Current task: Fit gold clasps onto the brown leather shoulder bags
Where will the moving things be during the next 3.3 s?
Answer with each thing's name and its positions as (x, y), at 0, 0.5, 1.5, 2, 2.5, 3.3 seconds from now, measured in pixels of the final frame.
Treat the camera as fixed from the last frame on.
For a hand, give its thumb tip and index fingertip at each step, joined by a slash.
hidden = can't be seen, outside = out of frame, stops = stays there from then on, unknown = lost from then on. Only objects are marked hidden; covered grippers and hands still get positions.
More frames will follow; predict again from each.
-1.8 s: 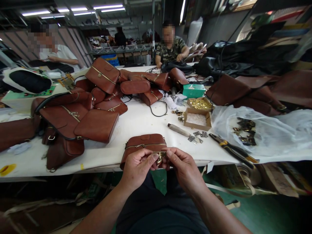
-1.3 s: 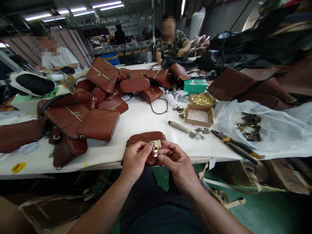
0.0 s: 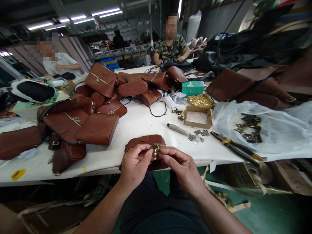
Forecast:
brown leather shoulder bag: (145, 144) (145, 144) (138, 143) (140, 184) (142, 192) (143, 194)
gold clasp: (156, 151) (151, 149) (147, 167) (146, 175) (148, 174) (150, 177)
left hand: (153, 150)/(152, 149) (145, 152)/(149, 150) (144, 149)/(136, 146) (133, 179)/(136, 170) (139, 182)/(140, 180) (143, 186)/(143, 187)
right hand: (163, 155)/(159, 151) (152, 148)/(155, 151) unknown

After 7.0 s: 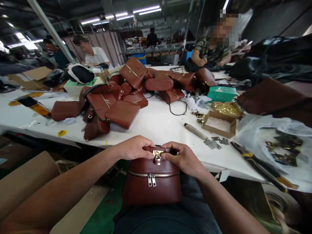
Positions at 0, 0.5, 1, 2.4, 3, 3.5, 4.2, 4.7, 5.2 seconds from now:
brown leather shoulder bag: (153, 179) (153, 170) (155, 172) (152, 161) (167, 168) (163, 167) (161, 168) (160, 166) (159, 165)
gold clasp: (157, 155) (160, 149) (163, 150) hidden hidden hidden hidden hidden hidden
small metal backing plate: hidden hidden hidden hidden hidden hidden hidden (211, 141) (175, 158)
left hand: (153, 159)/(156, 156) (158, 155)/(162, 154) (161, 155)/(166, 152) unknown
right hand: (160, 154)/(160, 151) (162, 151)/(164, 158) (165, 151)/(165, 162) (185, 167)/(178, 168) (191, 164)/(188, 165) (184, 163)/(185, 166) (210, 148)/(211, 147) (210, 141)/(212, 142) (176, 156)/(174, 157)

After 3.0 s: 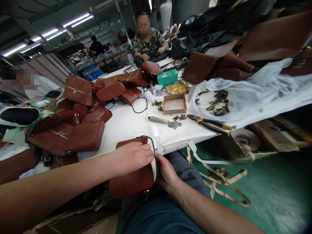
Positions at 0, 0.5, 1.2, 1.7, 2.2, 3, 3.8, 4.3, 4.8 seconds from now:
small metal backing plate: hidden hidden hidden (168, 124) (145, 154) (145, 155) (145, 155) (144, 156) hidden
gray-handled hand tool: (159, 120) (159, 120) (159, 120) (159, 120) (159, 120) (154, 120) (144, 141) (147, 144) (146, 147)
left hand: (147, 159)/(147, 161) (142, 161)/(147, 156) (144, 169)/(148, 155) (142, 167)/(146, 155) stops
right hand: (153, 154)/(153, 156) (151, 156)/(157, 156) (170, 130)/(171, 128) (167, 124)/(170, 124) (145, 152)/(145, 154) (150, 124)/(151, 118) (129, 132)/(137, 136) (134, 137)/(139, 143) (133, 144)/(139, 149)

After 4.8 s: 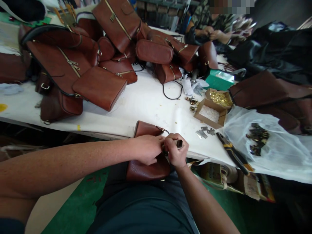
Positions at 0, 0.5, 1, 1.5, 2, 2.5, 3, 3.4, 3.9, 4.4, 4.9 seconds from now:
brown leather shoulder bag: (147, 158) (147, 160) (175, 180) (178, 178) (175, 170) (173, 169) (175, 169) (174, 170) (173, 167) (163, 169) (168, 180)
gray-handled hand tool: (173, 146) (170, 178) (183, 147) (167, 143) (174, 145) (174, 143) (174, 146) (171, 146) (196, 136) (176, 129) (179, 127)
white tape strip: hidden (209, 170) hidden hidden hidden hidden hidden hidden hidden hidden (200, 169)
right hand: (172, 139)/(173, 147) (167, 164)/(167, 167) (186, 169)/(185, 166) (156, 137)/(161, 142) (170, 134)/(170, 139) (173, 127)/(173, 134) (158, 136)/(162, 140) (159, 136)/(162, 140) (180, 124)/(182, 129) (187, 146)/(183, 138) (211, 167)/(211, 166)

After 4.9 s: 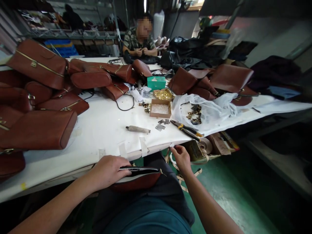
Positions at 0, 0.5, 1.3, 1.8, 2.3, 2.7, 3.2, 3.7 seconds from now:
brown leather shoulder bag: (136, 179) (136, 174) (138, 174) (134, 170) (125, 178) (123, 180) (125, 181) (132, 182)
white tape strip: (172, 153) (174, 156) (175, 156) (173, 151) (134, 163) (133, 165) (136, 165) (178, 161)
left hand: (130, 171)/(130, 172) (131, 165)/(131, 163) (133, 165)/(132, 165) (130, 158)/(138, 153) (127, 161)/(137, 159) (130, 167)/(134, 157) (134, 160)/(132, 161) (135, 160)/(135, 160)
right hand: (172, 147)/(174, 147) (174, 147)/(174, 151) (174, 149)/(174, 150) (171, 148)/(172, 149) (135, 161)/(136, 163) (135, 159)/(136, 161) (139, 159)/(142, 163) (141, 161)/(142, 163)

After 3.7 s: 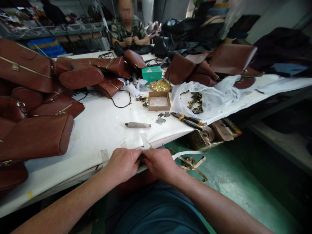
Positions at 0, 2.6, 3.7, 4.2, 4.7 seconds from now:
brown leather shoulder bag: (138, 180) (202, 44) stops
brown leather shoulder bag: (35, 136) (35, 136) (96, 130) (104, 129) (102, 127)
gold clasp: hidden hidden hidden (137, 96) (118, 111)
left hand: (139, 158)/(139, 158) (80, 144)/(88, 144) (101, 139)/(77, 130) (112, 142)/(91, 134) (98, 160)/(92, 151)
right hand: (145, 158)/(146, 159) (135, 81)/(140, 81) (109, 116)/(109, 114) (139, 98)/(137, 96) (116, 113)/(117, 100)

